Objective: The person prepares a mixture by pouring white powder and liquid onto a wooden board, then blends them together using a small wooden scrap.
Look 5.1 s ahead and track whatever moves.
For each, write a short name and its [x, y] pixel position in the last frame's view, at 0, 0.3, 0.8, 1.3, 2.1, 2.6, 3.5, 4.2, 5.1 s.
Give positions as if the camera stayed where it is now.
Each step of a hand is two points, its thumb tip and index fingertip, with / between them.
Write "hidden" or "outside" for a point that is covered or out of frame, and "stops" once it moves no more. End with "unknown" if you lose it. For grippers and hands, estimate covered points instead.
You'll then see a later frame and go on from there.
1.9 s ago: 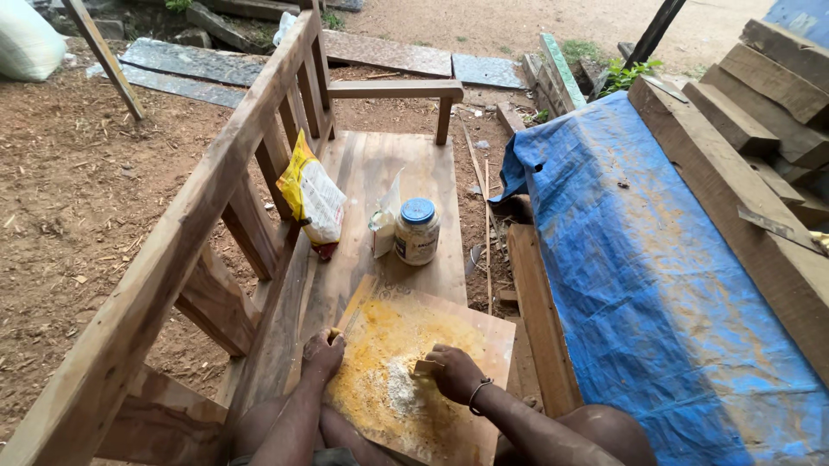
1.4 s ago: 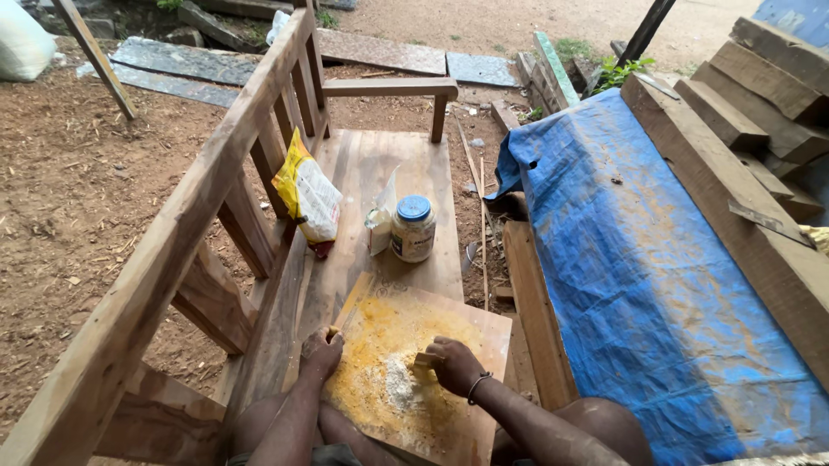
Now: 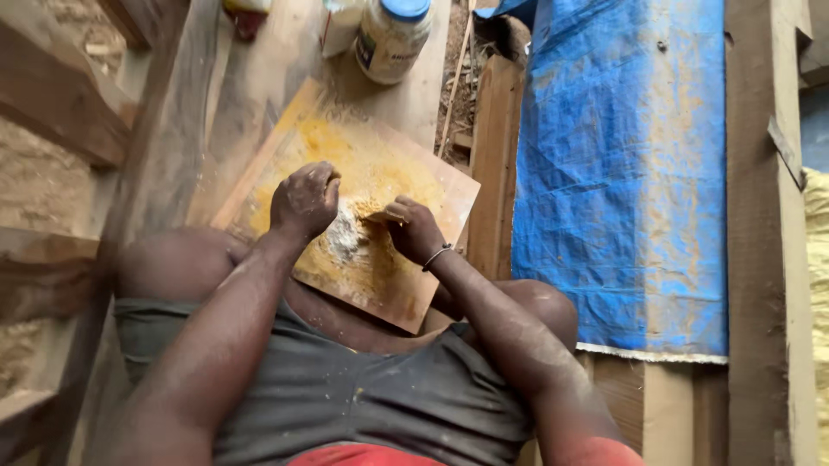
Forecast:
flat wooden scraper: [385, 216] [384, 211] [383, 221] [384, 217] [388, 219] [397, 201] [413, 230] [385, 229] [385, 229]
right hand: [387, 220]/[376, 218] [386, 213]/[372, 212] [383, 216]/[378, 218] [387, 217]/[378, 214] [396, 223]/[386, 217] [399, 201]/[406, 196] [446, 238]/[436, 228] [404, 244]/[392, 233] [419, 245]/[386, 234]

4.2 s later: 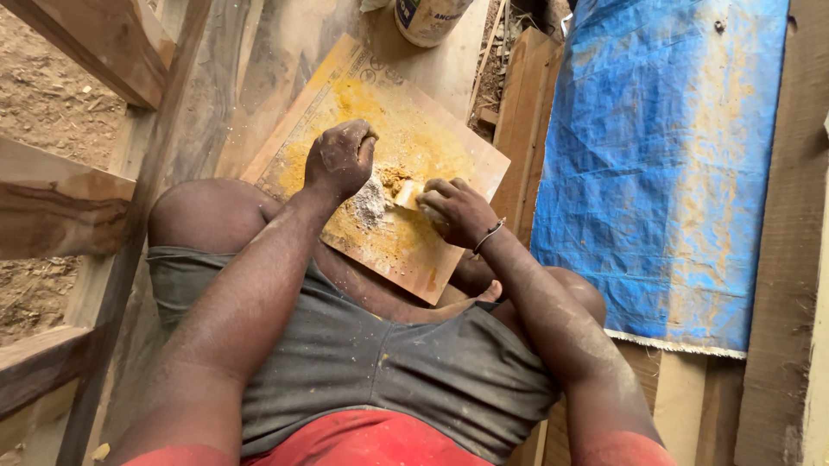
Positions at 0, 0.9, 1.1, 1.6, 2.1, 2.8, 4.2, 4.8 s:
flat wooden scraper: [412, 195] [411, 196] [404, 188] [405, 178] [431, 186] [412, 225] [427, 202] [436, 198]
small yellow-stained scrap: [368, 137] [363, 135] [367, 136] [372, 131] [351, 114] [359, 122] stops
left hand: [370, 141]/[368, 143] [367, 135]/[365, 136] [370, 136]/[368, 133] [374, 129]/[369, 132] [360, 113]/[361, 118] [366, 121]/[361, 124] stops
right hand: [429, 213]/[418, 201] [445, 216]/[412, 201] [432, 202]/[400, 190] [406, 186]/[410, 175] [442, 197]/[432, 189] [411, 227]/[418, 221] [451, 220]/[430, 214] [452, 220]/[435, 209]

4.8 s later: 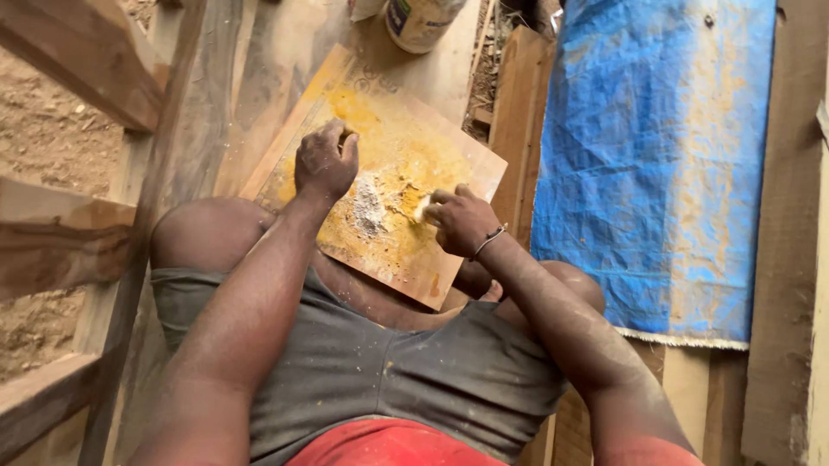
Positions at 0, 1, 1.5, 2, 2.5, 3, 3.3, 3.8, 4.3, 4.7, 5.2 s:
flat wooden scraper: [425, 208] [400, 211] [424, 210] [421, 213] [404, 199] [433, 212] [418, 230] [409, 212] [411, 197] [410, 210] [400, 221]
right hand: [441, 230]/[425, 219] [411, 211]/[410, 208] [445, 219]/[422, 217] [438, 228]/[418, 216] [434, 221]/[409, 208] [440, 232]/[439, 226] [417, 236]/[422, 231] [418, 243]/[414, 225] [411, 202]/[416, 202] [402, 207]/[417, 222] [408, 229]/[400, 221]

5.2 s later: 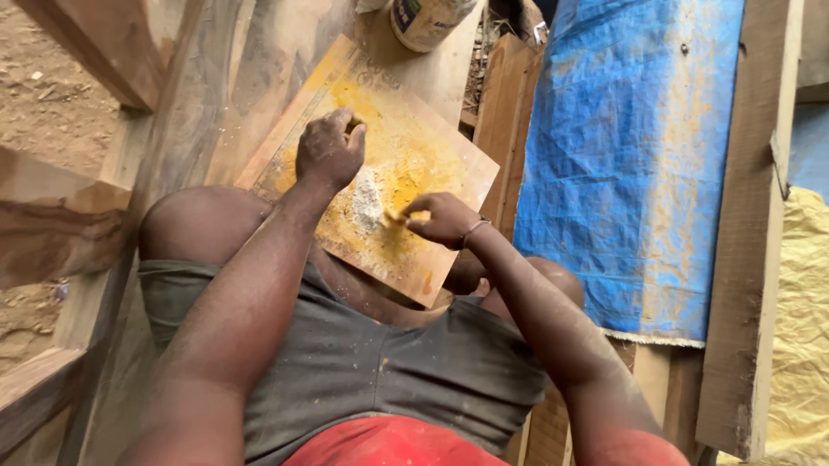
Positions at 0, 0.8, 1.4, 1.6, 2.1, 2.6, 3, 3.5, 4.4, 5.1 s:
flat wooden scraper: [399, 219] [389, 174] [395, 194] [404, 196] [419, 211] [407, 187] [425, 212] [405, 200] [434, 191] [409, 195]
right hand: [407, 228]/[398, 219] [414, 179]/[384, 183] [415, 194]/[391, 196] [427, 200]/[403, 205] [428, 227]/[415, 206] [405, 198]/[410, 190] [412, 194]/[412, 203] [412, 216]/[407, 192] [435, 211]/[413, 211] [421, 220]/[409, 203]

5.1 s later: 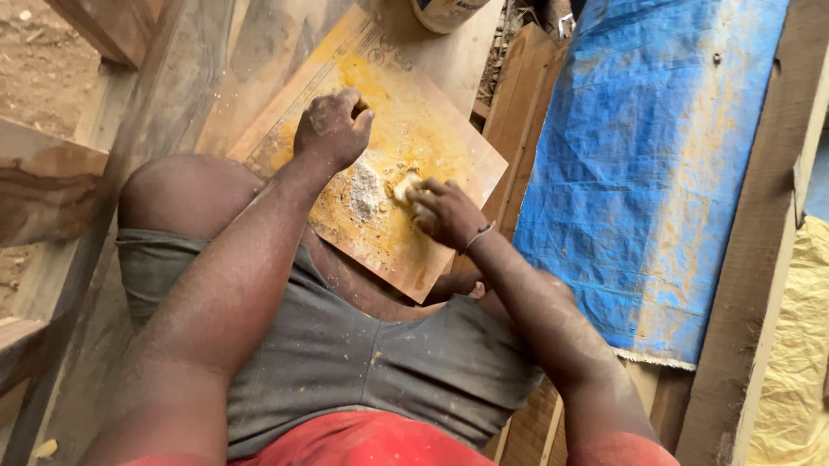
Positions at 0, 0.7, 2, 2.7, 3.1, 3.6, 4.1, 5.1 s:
flat wooden scraper: [408, 190] [409, 176] [408, 190] [402, 204] [414, 213] [415, 204] [410, 197] [421, 220]
right hand: [418, 218]/[408, 199] [415, 184]/[417, 174] [420, 209]/[408, 201] [412, 231]/[401, 215] [418, 227]/[424, 222] [433, 226]/[412, 226] [428, 223]/[411, 205] [417, 202]/[417, 214]

